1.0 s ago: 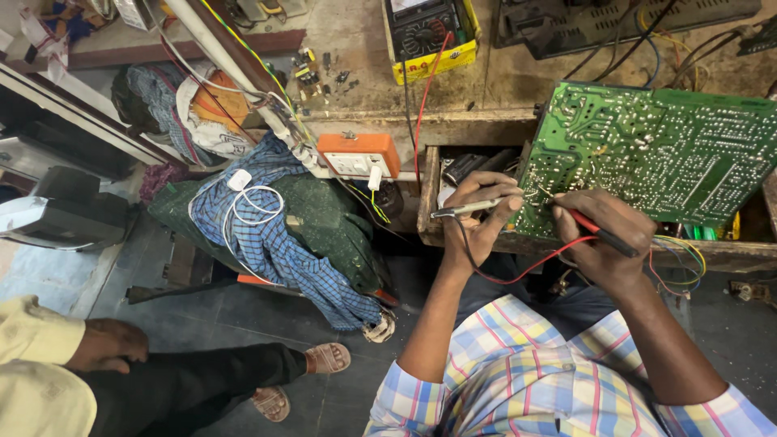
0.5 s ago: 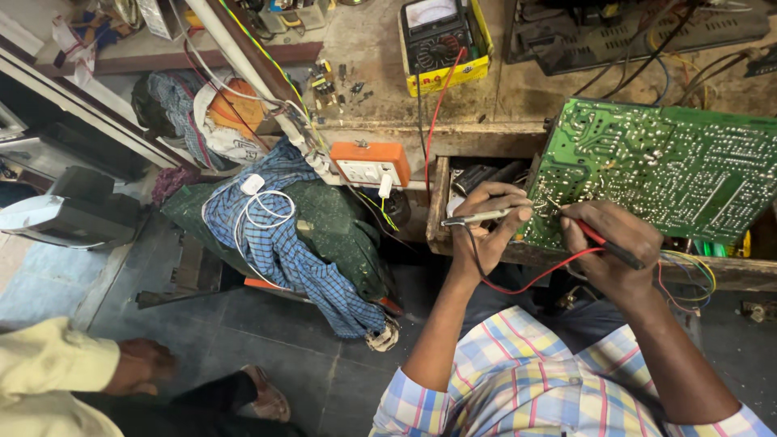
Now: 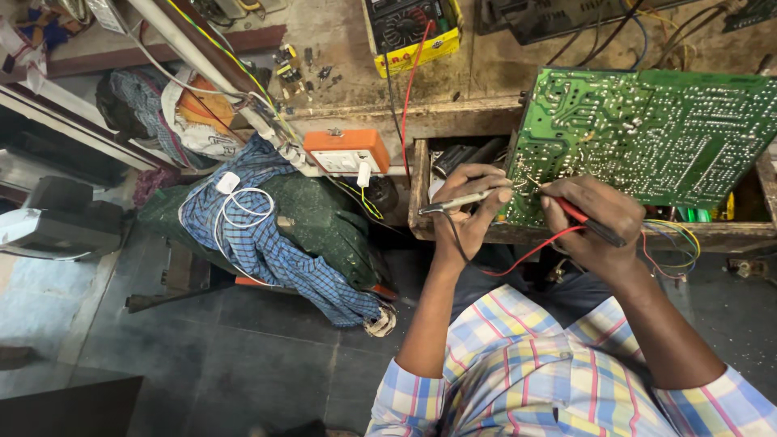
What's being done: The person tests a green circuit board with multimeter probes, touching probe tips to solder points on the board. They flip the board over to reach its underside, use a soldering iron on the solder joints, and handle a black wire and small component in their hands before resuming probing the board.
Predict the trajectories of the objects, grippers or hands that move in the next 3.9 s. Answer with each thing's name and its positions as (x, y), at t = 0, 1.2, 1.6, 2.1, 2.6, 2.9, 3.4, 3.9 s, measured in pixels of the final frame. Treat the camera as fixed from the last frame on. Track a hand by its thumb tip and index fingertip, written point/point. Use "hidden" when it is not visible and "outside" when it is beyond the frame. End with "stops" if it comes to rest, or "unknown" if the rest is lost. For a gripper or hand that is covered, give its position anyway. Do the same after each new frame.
left hand: (509, 192)/(506, 181) (488, 185)/(494, 178) (491, 186)/(494, 180) stops

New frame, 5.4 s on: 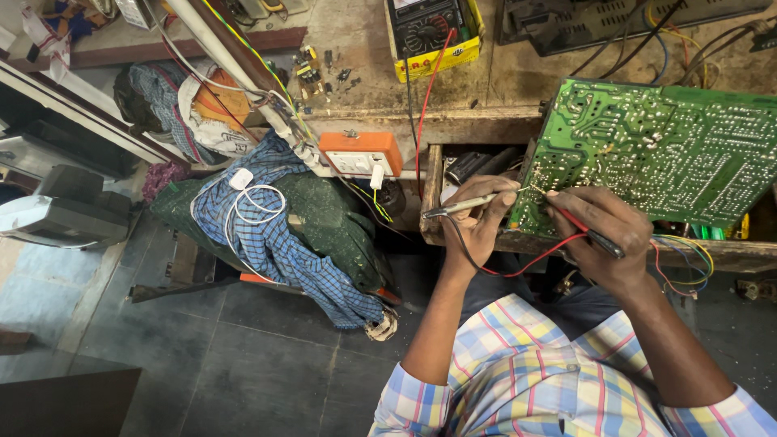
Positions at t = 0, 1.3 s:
white multimeter probe with black lead: (466, 204) (552, 267)
red multimeter probe with black end: (585, 229) (572, 274)
left hand: (513, 193)/(512, 187) (564, 246)/(570, 202)
right hand: (553, 209)/(552, 192) (586, 308)/(572, 240)

